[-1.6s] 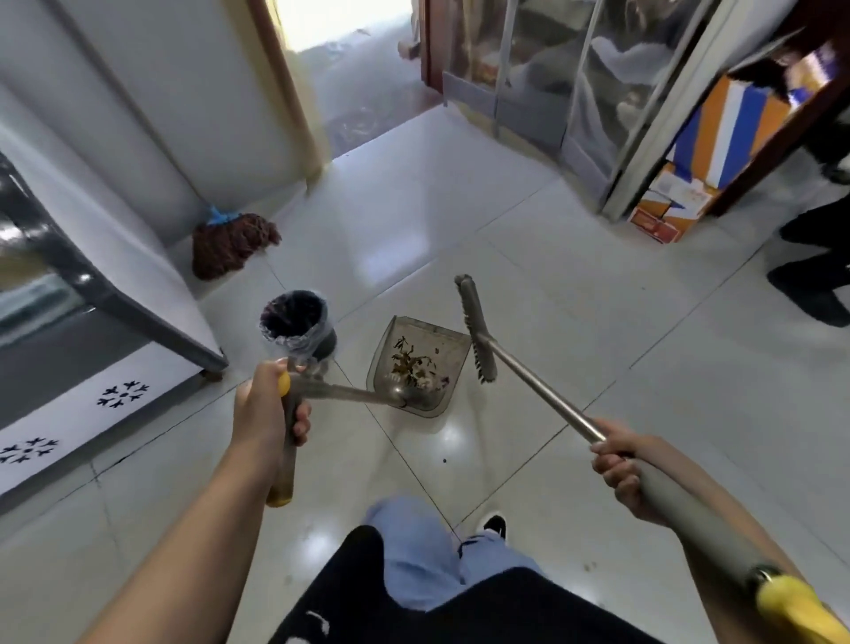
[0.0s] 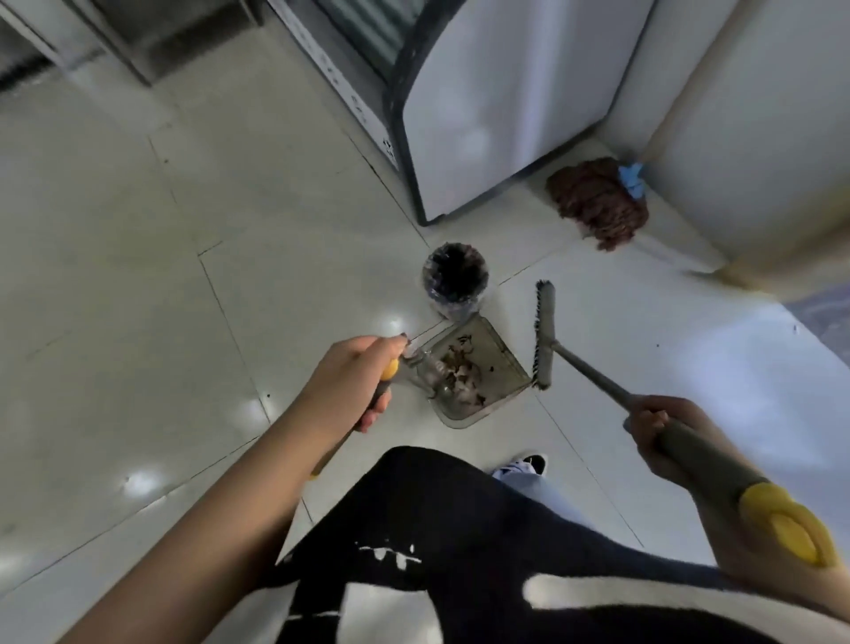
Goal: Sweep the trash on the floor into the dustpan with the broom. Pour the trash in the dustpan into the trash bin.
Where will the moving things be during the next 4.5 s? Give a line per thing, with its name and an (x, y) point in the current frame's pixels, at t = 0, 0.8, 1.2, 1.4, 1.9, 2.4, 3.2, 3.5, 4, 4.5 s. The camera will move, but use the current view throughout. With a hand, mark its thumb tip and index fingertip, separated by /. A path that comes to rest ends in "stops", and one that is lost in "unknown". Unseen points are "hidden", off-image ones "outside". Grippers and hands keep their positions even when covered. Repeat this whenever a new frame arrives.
gray long-handled dustpan: (467, 370) (379, 442) (389, 441) (380, 413) (409, 410) (392, 422) (281, 300) (366, 254) (440, 195) (458, 183)
gray broom with yellow tip: (630, 402) (554, 393) (558, 427) (547, 422) (521, 413) (552, 407) (583, 337) (629, 272) (653, 233) (659, 246)
left hand: (403, 335)/(414, 358) (303, 450)/(358, 473) (379, 468)/(395, 498) (395, 474)/(401, 489) (410, 471)/(407, 475) (367, 498)/(372, 514) (280, 450)/(266, 475) (344, 398)/(342, 418) (426, 322)/(437, 331) (437, 311)/(443, 321)
right hand: (627, 393)/(637, 399) (544, 391)/(548, 393) (548, 421)/(557, 424) unknown

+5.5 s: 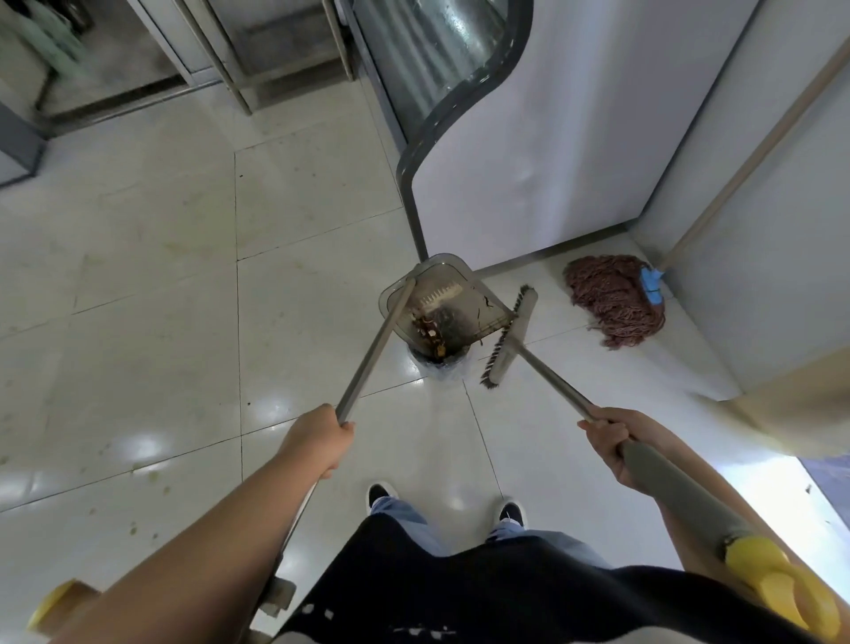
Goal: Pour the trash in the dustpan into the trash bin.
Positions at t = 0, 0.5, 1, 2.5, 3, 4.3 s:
gray long-handled dustpan: (441, 304) (437, 291) (437, 280) (367, 310) hidden (439, 523)
gray broom with yellow tip: (598, 417) (595, 417) (598, 401) (633, 441) (657, 530) (551, 436)
left hand: (342, 417)/(335, 426) (329, 415)/(321, 421) (339, 399)/(323, 420) (291, 575)/(298, 619) unknown
right hand: (583, 406)/(586, 415) (582, 400)/(584, 409) (582, 389)/(583, 398) (611, 433)/(642, 450) (641, 527)/(664, 537) (547, 443)/(548, 445)

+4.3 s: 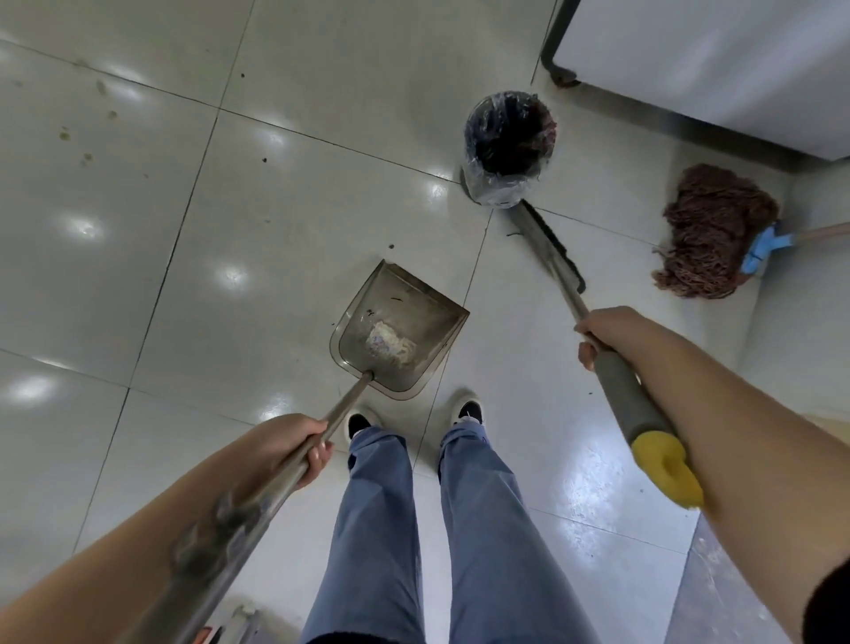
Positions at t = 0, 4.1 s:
gray long-handled dustpan: (397, 331) (304, 375)
gray broom with yellow tip: (587, 324) (477, 468)
left hand: (334, 421)/(331, 440) (252, 465)/(235, 492)
right hand: (574, 328)/(576, 331) (471, 512)/(453, 454)

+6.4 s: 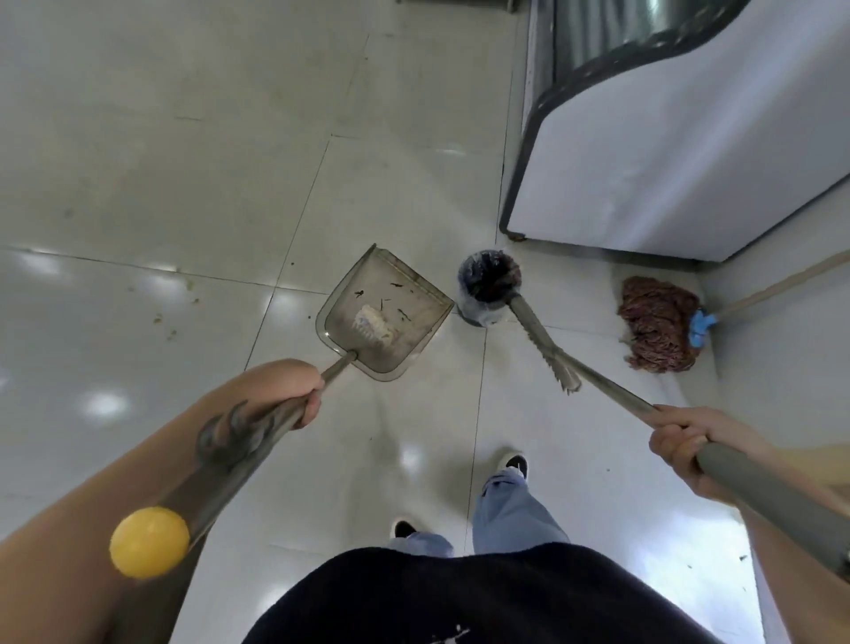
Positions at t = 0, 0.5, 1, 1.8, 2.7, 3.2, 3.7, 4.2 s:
gray long-handled dustpan: (384, 313) (503, 184) (575, 175) (572, 161) (636, 158) (703, 212) (727, 227) (679, 192)
gray broom with yellow tip: (651, 416) (699, 356) (728, 383) (705, 354) (813, 308) (833, 326) outside (748, 289)
left hand: (323, 383)/(316, 395) (415, 262)/(411, 277) (474, 259)/(481, 274) (451, 248)/(447, 255) (477, 227)/(467, 234) (564, 240)/(561, 250) (648, 251)/(655, 256) (635, 225)/(656, 229)
right hand: (643, 400)/(685, 416) (729, 348)/(761, 338) (765, 357)/(808, 356) (734, 322)/(757, 308) outside unknown

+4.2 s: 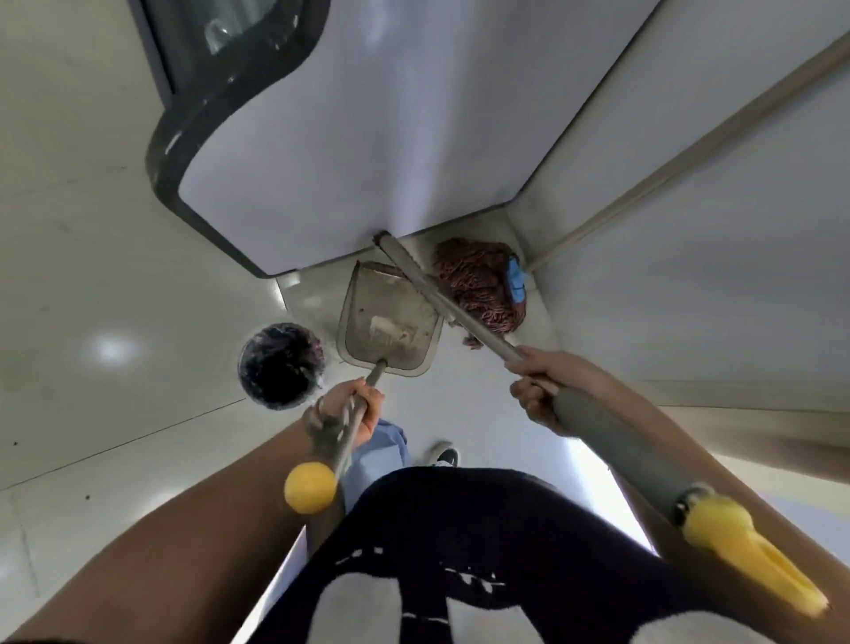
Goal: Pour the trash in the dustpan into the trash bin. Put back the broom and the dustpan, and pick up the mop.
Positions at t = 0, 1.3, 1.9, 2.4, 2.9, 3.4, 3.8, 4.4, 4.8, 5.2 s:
gray long-handled dustpan: (390, 320) (409, 319) stops
gray broom with yellow tip: (526, 367) (402, 185) (327, 139) (322, 114) (319, 153) stops
brown string mop with blue clamp: (497, 283) (497, 283) (497, 283) (497, 283) (497, 283) (497, 283) (560, 267) (589, 251) (595, 329) (601, 423)
left hand: (361, 394)/(382, 400) outside outside (231, 33)/(260, 34) (306, 97)/(320, 118) (532, 82)/(518, 95) (656, 106)/(641, 115) (708, 104)/(671, 120) (740, 172)/(694, 177) (810, 329)/(730, 313)
right hand: (501, 370)/(506, 351) (412, 32)/(375, 145) outside/(266, 32) (282, 32)/(260, 68) (393, 75)/(374, 109) (784, 21)/(780, 56) outside/(841, 11) outside unknown

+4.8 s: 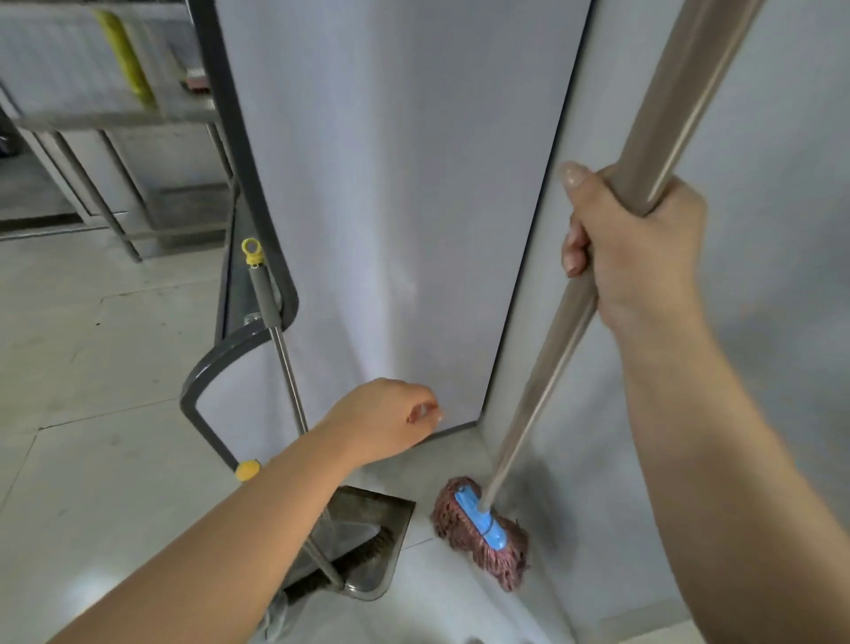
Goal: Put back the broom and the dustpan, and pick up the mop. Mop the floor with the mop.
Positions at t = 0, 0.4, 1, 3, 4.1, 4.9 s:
brown string mop with blue clamp: (481, 526) outside outside outside outside outside
left hand: (445, 400)/(441, 401) (437, 491)/(425, 484) outside unknown
right hand: (563, 153)/(586, 197) (573, 325)/(622, 394) unknown

